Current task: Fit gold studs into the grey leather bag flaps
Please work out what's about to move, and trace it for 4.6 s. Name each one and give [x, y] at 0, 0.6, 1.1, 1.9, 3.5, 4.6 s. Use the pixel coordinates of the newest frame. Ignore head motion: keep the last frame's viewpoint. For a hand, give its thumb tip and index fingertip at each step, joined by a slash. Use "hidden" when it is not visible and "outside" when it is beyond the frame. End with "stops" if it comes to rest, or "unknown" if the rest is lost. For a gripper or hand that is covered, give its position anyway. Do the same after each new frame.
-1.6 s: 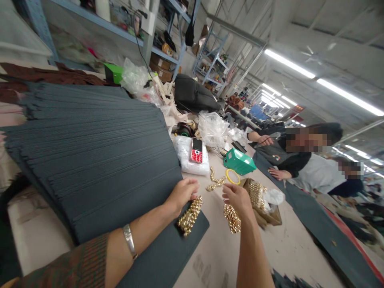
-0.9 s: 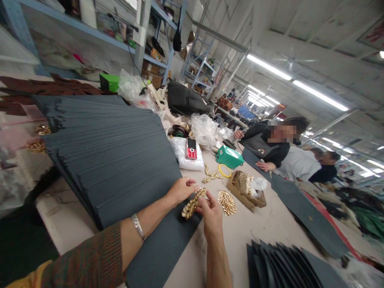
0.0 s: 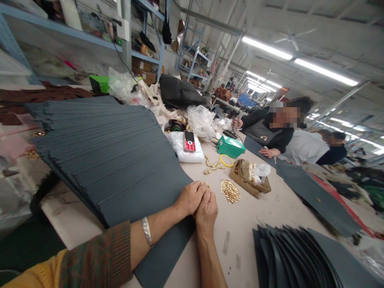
bunch of gold studs: [205, 187] [201, 199] [198, 209] [194, 214] [196, 199] [200, 194]
left hand: [206, 184]/[206, 193] [206, 184]/[206, 193] [207, 186]/[204, 195] [206, 186]/[205, 195] [200, 175]/[199, 185] [206, 182]/[203, 188]
right hand: [208, 191]/[201, 193] [210, 188]/[205, 192] [212, 192]/[205, 198] [210, 191]/[204, 196] [195, 197]/[203, 184] [206, 191]/[202, 195]

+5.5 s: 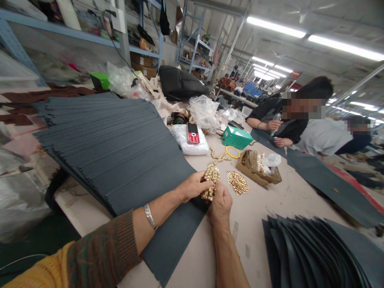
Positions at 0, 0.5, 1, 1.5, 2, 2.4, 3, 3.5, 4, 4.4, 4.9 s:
bunch of gold studs: [210, 182] [211, 183] [212, 183] [211, 181] [208, 189] [207, 194] [203, 192] [207, 192] stops
long strip of gold studs: hidden hidden hidden hidden hidden hidden [242, 205] [275, 189] [280, 197] stops
left hand: [218, 184]/[217, 182] [217, 199]/[218, 180] [215, 203]/[218, 181] [213, 202]/[218, 182] [218, 180]/[215, 182] [219, 182]/[216, 187] [215, 179]/[215, 186] [219, 184]/[218, 183] [216, 179]/[214, 176] [216, 181]/[213, 181] [214, 187]/[210, 179]
right hand: [219, 182]/[212, 189] [218, 182]/[211, 183] [217, 182]/[212, 185] [211, 187]/[210, 183] [212, 186]/[210, 187] [218, 185]/[219, 193] [246, 188]/[244, 191] [278, 183]/[277, 182] [213, 184]/[214, 179] [211, 187]/[210, 183] [215, 189]/[212, 184]

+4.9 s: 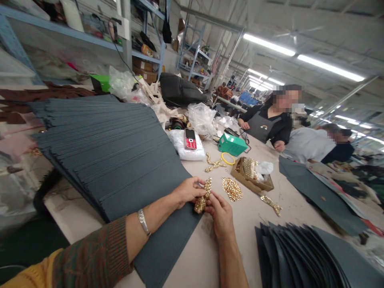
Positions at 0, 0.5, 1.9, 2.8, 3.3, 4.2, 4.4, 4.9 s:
bunch of gold studs: [203, 198] [202, 197] [200, 202] [203, 204] [202, 208] [209, 204] [209, 203] [207, 207]
left hand: [209, 194]/[206, 186] [210, 192]/[208, 184] [212, 184]/[208, 189] [213, 188]/[209, 192] [216, 192]/[210, 194] [210, 213]/[212, 191] [209, 211]/[212, 191] [205, 212]/[213, 195]
right hand: [210, 195]/[208, 190] [205, 197]/[208, 187] [207, 192]/[208, 185] [214, 191]/[206, 195] [211, 191]/[207, 192] [217, 191]/[213, 195] stops

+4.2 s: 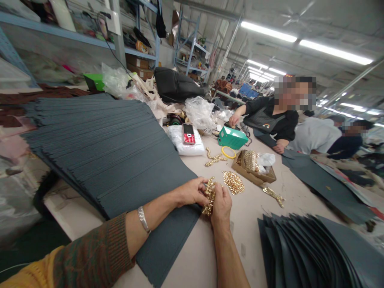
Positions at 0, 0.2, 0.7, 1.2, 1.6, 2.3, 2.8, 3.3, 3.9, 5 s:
bunch of gold studs: [209, 198] [209, 196] [207, 200] [206, 198] [207, 196] [208, 194] [210, 193] [211, 192] [207, 190] [204, 185]
left hand: [210, 206]/[212, 184] [209, 204]/[212, 185] [205, 205]/[213, 188] [208, 201]/[212, 186] [205, 202]/[212, 184] [205, 201]/[210, 181] [203, 202]/[212, 182] [211, 201]/[212, 182] [211, 198]/[212, 188] [208, 192]/[208, 179]
right hand: [217, 184]/[213, 189] [213, 183]/[212, 187] [215, 183]/[213, 186] [212, 183]/[210, 188] [211, 186]/[208, 182] [206, 197]/[208, 181] [216, 194]/[214, 180] [211, 195]/[212, 180] [207, 198]/[208, 179] [210, 189]/[203, 188]

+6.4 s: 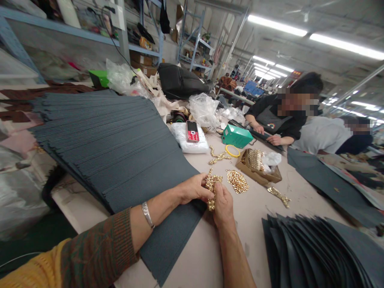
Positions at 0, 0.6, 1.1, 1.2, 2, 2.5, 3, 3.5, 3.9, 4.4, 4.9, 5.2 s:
bunch of gold studs: [212, 189] [212, 186] [212, 184] [212, 184] [204, 194] [206, 197] [216, 205] [213, 205] [221, 200] [219, 200] stops
short cluster of gold studs: hidden hidden hidden hidden hidden hidden [200, 186] [198, 181] [196, 174] [201, 157] [206, 145] [203, 149]
left hand: [215, 199]/[218, 183] [214, 206]/[216, 179] [213, 208]/[216, 181] [213, 208]/[216, 181] [213, 178]/[210, 182] [215, 185]/[210, 191] [204, 172]/[208, 175] [201, 169]/[203, 167] [198, 165]/[198, 162] [208, 151]/[208, 147] [207, 149]/[210, 142] [206, 156]/[211, 156]
right hand: [217, 182]/[209, 185] [217, 181]/[210, 183] [216, 181]/[209, 185] [215, 181]/[211, 189] [212, 185]/[210, 187] [215, 186]/[211, 191] [212, 185]/[214, 186] [215, 183]/[216, 177] [222, 182]/[223, 177] stops

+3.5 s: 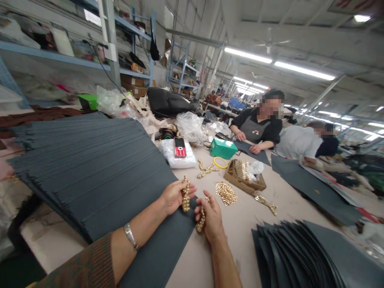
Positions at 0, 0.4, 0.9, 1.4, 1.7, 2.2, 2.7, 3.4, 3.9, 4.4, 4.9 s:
bunch of gold studs: [201, 220] [209, 214] [208, 216] [208, 216] [207, 216] [207, 214] [199, 213] [198, 212] [198, 211] [209, 210] [235, 213]
short cluster of gold studs: [186, 196] [184, 190] [188, 171] [192, 159] [190, 164] [185, 171] stops
left hand: [188, 183]/[190, 181] [185, 180]/[185, 177] [194, 165]/[194, 161] [193, 163]/[196, 156] [193, 169]/[198, 169] [199, 183]/[198, 182] [201, 192]/[201, 200] [200, 190]/[199, 199] [200, 189]/[200, 199] [211, 213]/[206, 204] [207, 203]/[207, 203]
right hand: [201, 197]/[203, 191] [208, 195]/[210, 190] [211, 195]/[210, 189] [209, 194]/[208, 189] [209, 195]/[208, 189] [211, 195]/[208, 191] [204, 195]/[199, 191] [203, 193]/[200, 199] [209, 193]/[205, 200] [226, 193]/[222, 197] [241, 196]/[241, 199]

